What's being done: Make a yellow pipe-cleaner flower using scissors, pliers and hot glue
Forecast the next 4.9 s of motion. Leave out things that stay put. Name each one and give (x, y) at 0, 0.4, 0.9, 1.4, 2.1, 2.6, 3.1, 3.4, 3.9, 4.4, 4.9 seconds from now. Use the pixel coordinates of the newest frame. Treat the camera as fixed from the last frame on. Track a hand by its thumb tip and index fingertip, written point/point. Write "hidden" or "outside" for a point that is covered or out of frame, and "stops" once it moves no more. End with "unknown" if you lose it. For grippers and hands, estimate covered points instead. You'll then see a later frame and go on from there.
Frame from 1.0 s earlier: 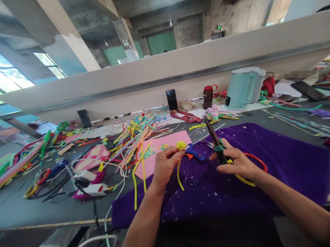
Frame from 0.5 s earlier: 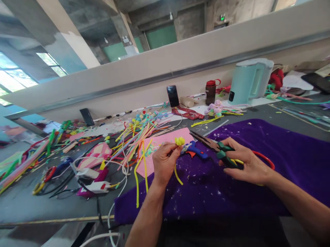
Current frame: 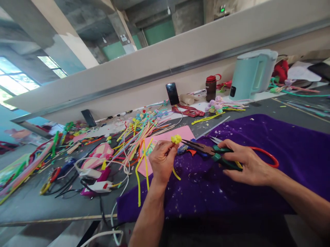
right hand: (228, 170)/(225, 170) (227, 171)/(226, 170) (227, 171)/(227, 170) (228, 174)/(229, 170) (231, 174)/(231, 174) (231, 172)/(232, 171) (229, 174)/(233, 172) (229, 176)/(235, 173) (229, 176)/(237, 174) stops

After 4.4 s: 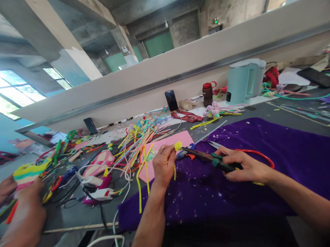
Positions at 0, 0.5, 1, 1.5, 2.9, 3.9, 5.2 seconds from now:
yellow pipe-cleaner flower: (178, 147) (178, 147) (178, 147) (179, 147) (178, 147) (180, 150) (170, 148)

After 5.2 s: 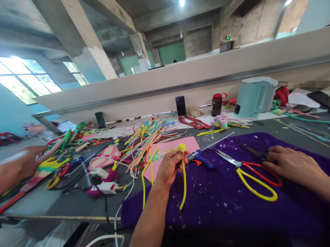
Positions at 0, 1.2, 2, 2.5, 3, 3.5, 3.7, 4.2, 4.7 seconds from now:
yellow pipe-cleaner flower: (182, 150) (187, 152) (187, 151) (188, 151) (190, 150) (189, 150) (189, 150) (190, 150) (191, 147)
left hand: (185, 153)/(188, 154) (192, 155)/(193, 154) (192, 153)/(194, 154) (193, 155)/(195, 154) (192, 155)/(193, 157) (193, 155)/(192, 157) (194, 155)/(193, 156) (193, 154)/(192, 155) (195, 155)/(197, 153)

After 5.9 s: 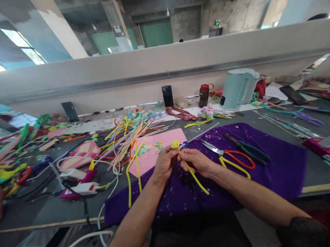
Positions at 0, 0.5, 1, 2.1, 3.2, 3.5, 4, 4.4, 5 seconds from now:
yellow pipe-cleaner flower: (176, 145) (174, 144) (177, 146) (175, 144) (175, 144) (169, 142) (160, 138) (167, 140) (204, 105)
left hand: (180, 149)/(180, 151) (179, 148)/(178, 150) (182, 150)/(180, 153) (180, 150)/(181, 152) (180, 150)/(179, 153) (176, 147)/(173, 151) (168, 143)/(168, 143) (175, 146)/(174, 145) (183, 151)/(186, 149)
right hand: (180, 154)/(180, 161) (181, 153)/(180, 159) (181, 154)/(183, 161) (183, 151)/(181, 161) (181, 152)/(182, 158) (180, 154)/(183, 159) (181, 152)/(181, 153) (181, 154)/(179, 154) (213, 114)/(212, 114)

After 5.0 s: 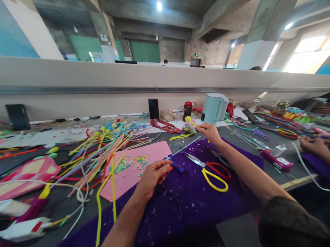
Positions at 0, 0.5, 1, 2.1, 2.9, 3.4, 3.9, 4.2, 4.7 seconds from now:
long yellow pipe cleaner: (181, 137) (181, 137) (181, 137) (181, 137) (181, 137) (181, 137) (179, 136) (174, 140) (173, 137)
short yellow pipe cleaner: hidden hidden hidden hidden hidden (175, 139) (173, 136) (167, 142) (166, 149)
left hand: (171, 166)/(173, 164) (162, 159)/(164, 158) (154, 156)/(155, 156) (163, 172)/(166, 187) (146, 156)/(142, 148) (155, 158)/(152, 150) (154, 158)/(154, 152) (154, 158)/(155, 154) (155, 158)/(157, 156)
right hand: (197, 129)/(196, 130) (200, 128)/(200, 126) (199, 128)/(200, 125) (160, 163)/(150, 164) (177, 141)/(177, 143) (185, 138)/(184, 134) (184, 139)/(184, 135) (177, 141)/(177, 137) (175, 139)/(174, 139)

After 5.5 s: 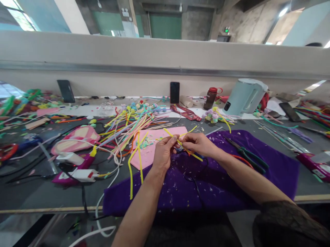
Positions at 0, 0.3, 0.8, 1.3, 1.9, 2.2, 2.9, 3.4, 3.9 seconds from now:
long yellow pipe cleaner: (183, 145) (188, 168) (187, 168) (186, 174) (181, 175) (180, 179) (180, 178) (178, 182) (181, 183)
short yellow pipe cleaner: (189, 133) (189, 132) (187, 133) (185, 135) (183, 137) (181, 139) (182, 137) (182, 138) (185, 139)
left hand: (177, 138)/(179, 137) (186, 145)/(188, 149) (192, 149)/(189, 156) (188, 146)/(188, 151) (186, 145)/(187, 151) (188, 147)/(189, 151) (188, 147)/(189, 151) (189, 148)/(188, 152) (187, 153)/(186, 157)
right hand: (184, 144)/(184, 146) (185, 140)/(184, 142) (188, 140)/(186, 140) (186, 143)/(184, 143) (186, 142)/(185, 141) (186, 143)/(187, 143) (186, 142)/(187, 144) (186, 144)/(188, 145) (190, 137)/(189, 139)

